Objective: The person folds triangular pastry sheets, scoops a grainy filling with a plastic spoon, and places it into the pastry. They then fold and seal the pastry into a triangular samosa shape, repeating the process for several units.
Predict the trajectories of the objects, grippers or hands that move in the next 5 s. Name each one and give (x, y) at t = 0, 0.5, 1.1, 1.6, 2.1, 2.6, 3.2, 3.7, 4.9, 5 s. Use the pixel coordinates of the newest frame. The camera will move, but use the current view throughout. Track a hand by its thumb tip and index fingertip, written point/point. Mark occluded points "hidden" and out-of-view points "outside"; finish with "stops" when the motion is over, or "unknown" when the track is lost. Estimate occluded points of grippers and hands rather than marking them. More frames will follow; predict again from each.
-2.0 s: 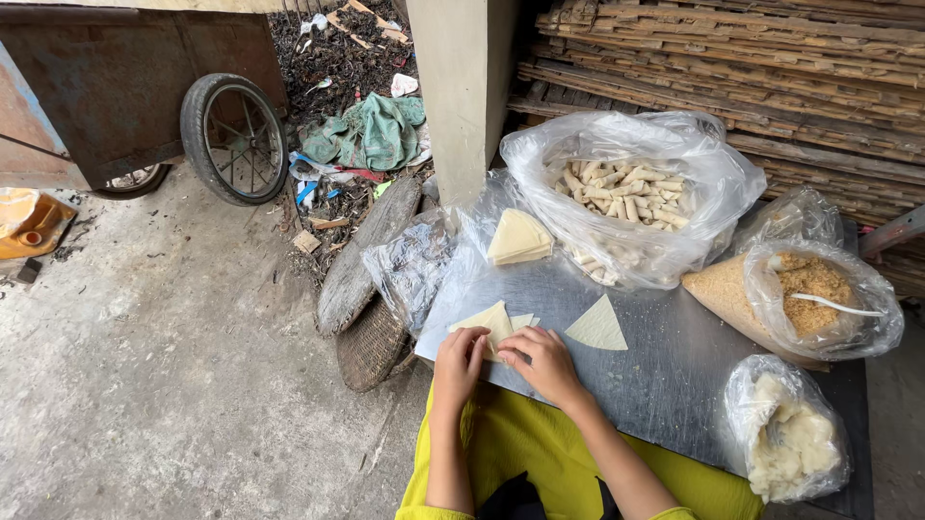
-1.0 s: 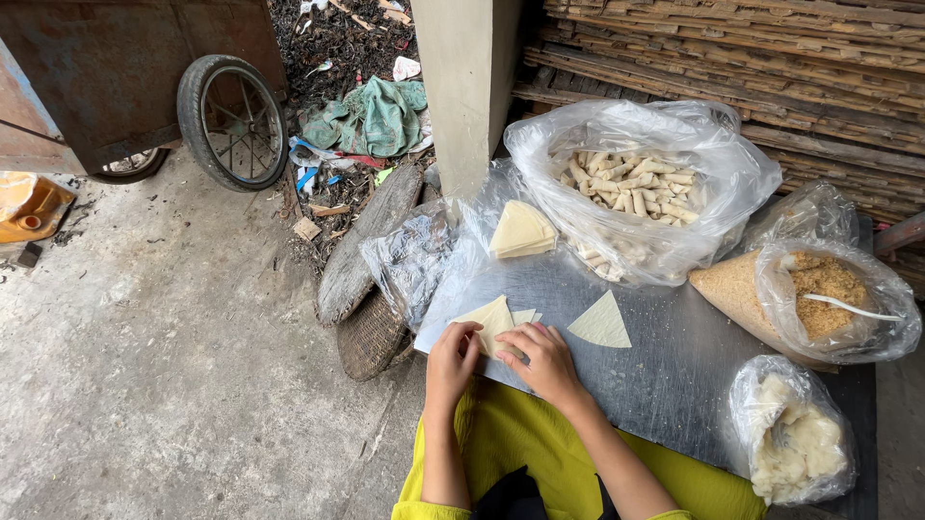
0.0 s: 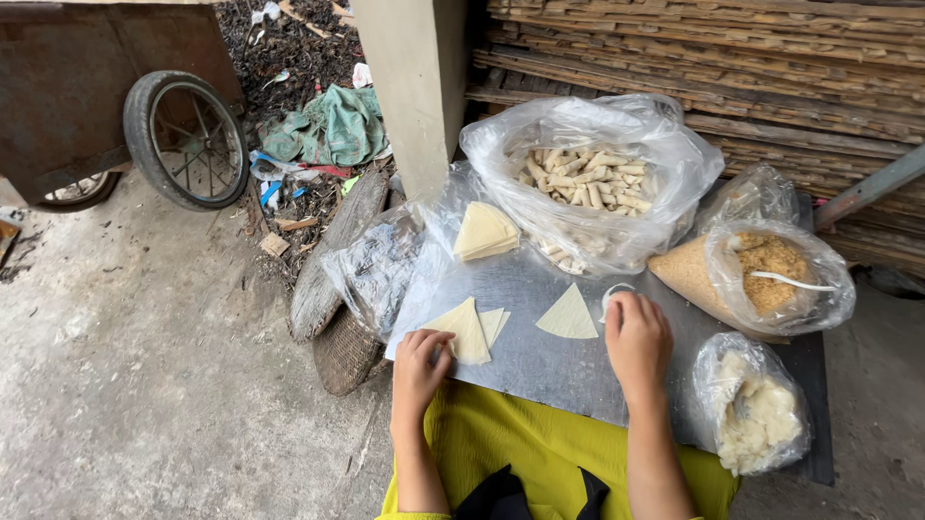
triangular pastry sheet: (614, 298) (563, 315) stops
triangular pastry sheet: hidden hidden (493, 360) (591, 332) (641, 329) (624, 330) (566, 315) (547, 339) (561, 330) (561, 330)
left hand: (445, 349)/(449, 335) (449, 343)/(448, 337) (485, 353)/(478, 346) (544, 319)/(533, 295) (567, 296)/(557, 281) (545, 342)/(540, 317) (503, 339)/(489, 323) (440, 348)/(431, 326) (447, 333)/(442, 319) (447, 335)/(439, 315)
right hand: (608, 307)/(609, 305) (533, 338)/(543, 335) (488, 385)/(497, 343) (600, 327)/(596, 319) (647, 325)/(643, 322) (628, 325)/(624, 321) (564, 344)/(564, 336) (544, 368)/(541, 348) (459, 337)/(459, 326) (469, 322)/(470, 316)

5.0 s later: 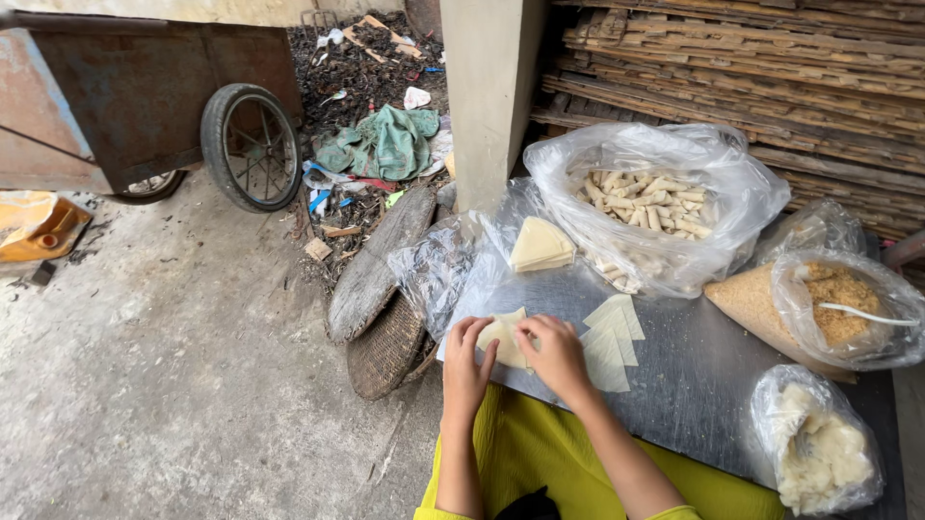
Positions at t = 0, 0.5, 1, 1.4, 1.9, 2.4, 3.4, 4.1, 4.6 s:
pastry sheet wrapper: (504, 338) (589, 358) (615, 383) stops
triangular pastry sheet: hidden hidden hidden (509, 346) (544, 334) (578, 400) (588, 407) (588, 407) (590, 399)
left hand: (496, 343)/(490, 323) (502, 362)/(499, 339) (499, 363)/(493, 354) (495, 353)/(489, 347) (496, 353)/(486, 335) (495, 348)/(488, 336) (563, 372)/(564, 355) (547, 381)/(549, 366) (569, 426)/(577, 419)
right hand: (517, 334)/(518, 328) (598, 381)/(597, 372) (591, 403)/(593, 391) (528, 388)/(527, 351) (554, 355)/(555, 347) (601, 426)/(602, 415) (837, 484)/(834, 430) (816, 472)/(789, 436) (649, 430)/(619, 393)

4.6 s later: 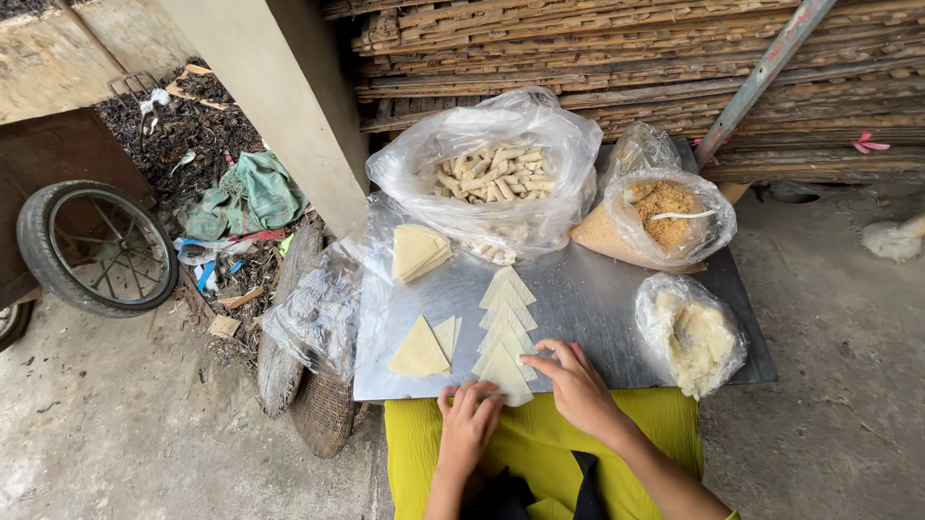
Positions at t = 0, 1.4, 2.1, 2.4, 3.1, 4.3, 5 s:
triangular pastry sheet: (503, 376) (508, 382) (511, 377) (514, 341) (536, 319) (547, 324) (547, 324)
left hand: (496, 407)/(499, 397) (513, 384)/(475, 346) (495, 360)/(486, 330) (492, 360)/(485, 331) (502, 351)/(494, 322) (515, 352)/(516, 332) (491, 346)/(479, 317)
right hand: (560, 380)/(525, 359) (553, 334)/(512, 300) (532, 343)/(503, 314) (552, 330)/(517, 299) (578, 310)/(546, 277) (595, 312)/(557, 273) (536, 334)/(499, 318)

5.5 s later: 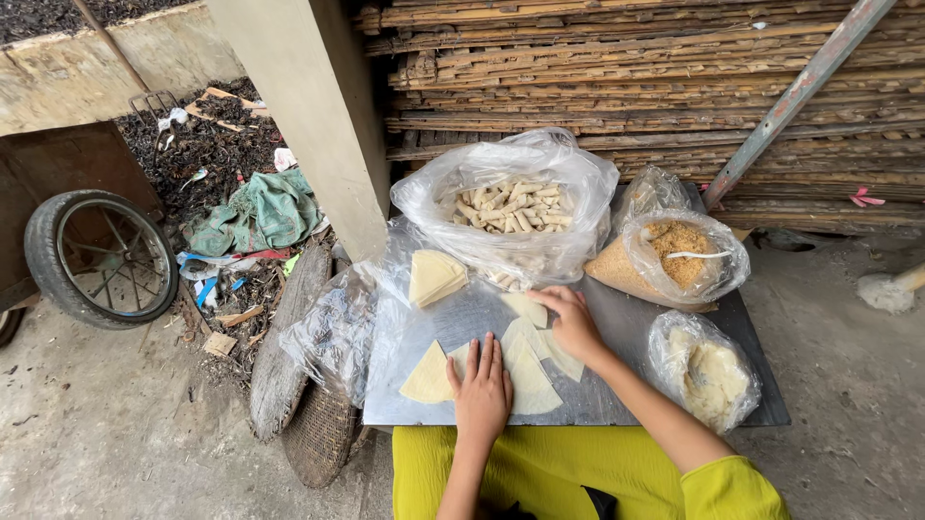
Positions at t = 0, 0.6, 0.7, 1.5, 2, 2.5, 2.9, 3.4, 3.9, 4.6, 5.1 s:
white plastic spoon: (697, 256) (697, 256) (697, 256) (697, 256) (697, 256) (697, 256) (697, 256) (697, 256) (711, 251) (653, 315) (544, 390)
triangular pastry sheet: (526, 306) (514, 325) (496, 343) (485, 343) stops
left hand: (502, 371)/(492, 342) (496, 327)/(494, 329) (485, 336)/(479, 343) (481, 356)/(473, 350) (484, 361)/(475, 354) (494, 369)/(489, 362) (562, 369)/(560, 356) (547, 391)/(549, 378) (506, 425)/(498, 404) (505, 411)/(503, 393) (507, 414)/(508, 404)
right hand: (562, 322)/(529, 295) (559, 333)/(521, 307) (554, 326)/(522, 298) (518, 349)/(478, 332) (553, 346)/(511, 324) (573, 335)/(540, 297) (603, 359)/(570, 321) (701, 273)/(712, 245) (739, 251)/(734, 254) (694, 327)/(678, 321) (580, 396)/(569, 386)

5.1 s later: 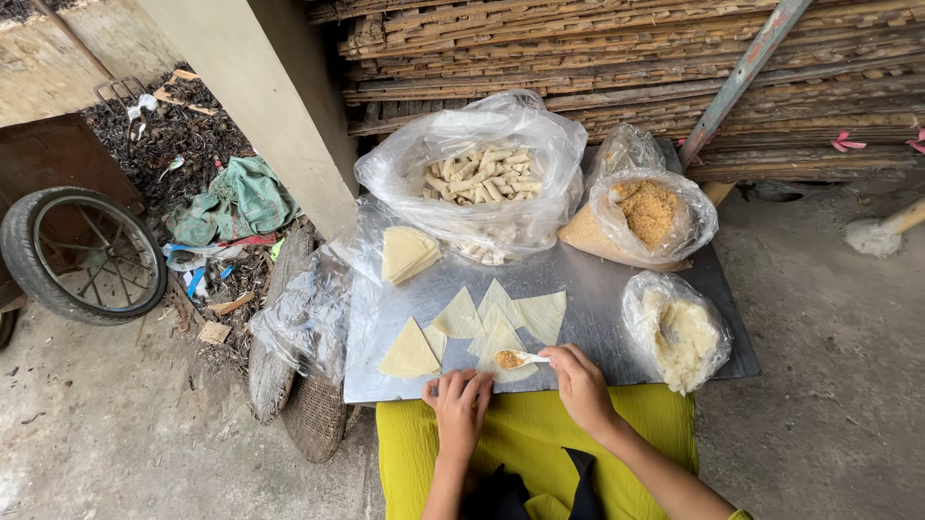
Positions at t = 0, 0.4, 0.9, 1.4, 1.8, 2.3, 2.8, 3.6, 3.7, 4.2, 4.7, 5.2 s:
white plastic spoon: (522, 358) (525, 354) (528, 358) (538, 347) (653, 226) stops
left hand: (486, 385)/(486, 374) (487, 384)/(487, 374) (492, 385)/(493, 375) (490, 389)/(495, 369) (491, 384)/(502, 366) (492, 385)/(502, 371) (495, 375)/(493, 368) (496, 358)/(493, 352) (496, 355)/(492, 350) (495, 353)/(493, 349) (497, 348)/(494, 345) (499, 347)/(494, 336)
right hand: (559, 362)/(547, 353) (564, 361)/(550, 351) (566, 365)/(553, 354) (573, 349)/(564, 344) (678, 231)/(675, 216) (536, 377)/(544, 360) (508, 386)/(508, 363) (506, 356)/(508, 347) (509, 351)/(509, 346) (508, 351)/(504, 345) (509, 352)/(505, 336) (510, 344)/(506, 336)

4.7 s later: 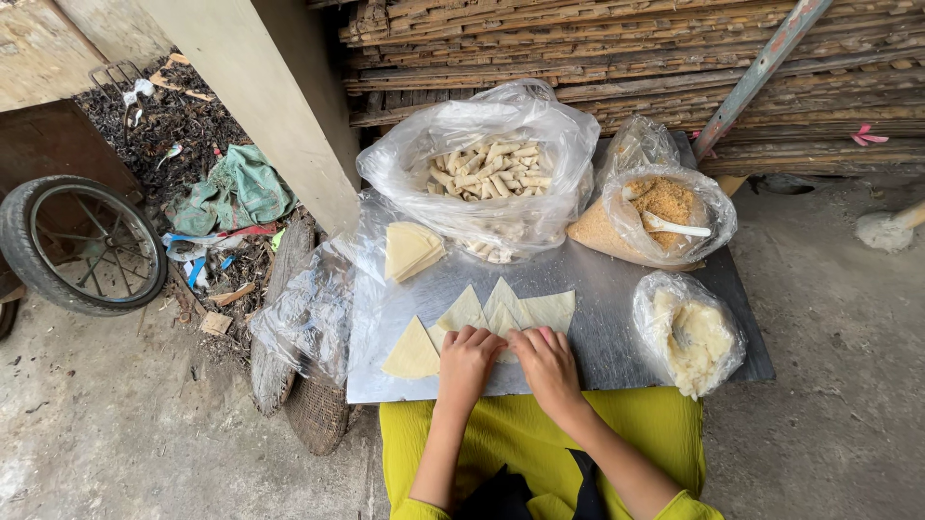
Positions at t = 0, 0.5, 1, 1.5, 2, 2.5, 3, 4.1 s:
white plastic spoon: (675, 227) (675, 227) (675, 227) (675, 227) (675, 227) (675, 227) (663, 221) (699, 244)
pastry sheet wrapper: (504, 339) (504, 336) (502, 331) (498, 323) (522, 297) hidden hidden hidden
triangular pastry sheet: (552, 309) (552, 309) (552, 309) (552, 309) (552, 309) (552, 309) (552, 309) (555, 339)
left hand: (503, 346)/(500, 342) (505, 344)/(500, 334) (503, 338)/(499, 331) (498, 331)/(494, 321) (496, 340)/(490, 332) (502, 366)/(505, 351) (503, 367)/(503, 356) (559, 363)/(559, 356)
right hand: (516, 349)/(511, 334) (517, 342)/(512, 333) (515, 337)/(508, 329) (515, 330)/(508, 314) (519, 301)/(516, 285) (574, 222)/(579, 199) (690, 224)/(681, 218) (735, 257)/(720, 248)

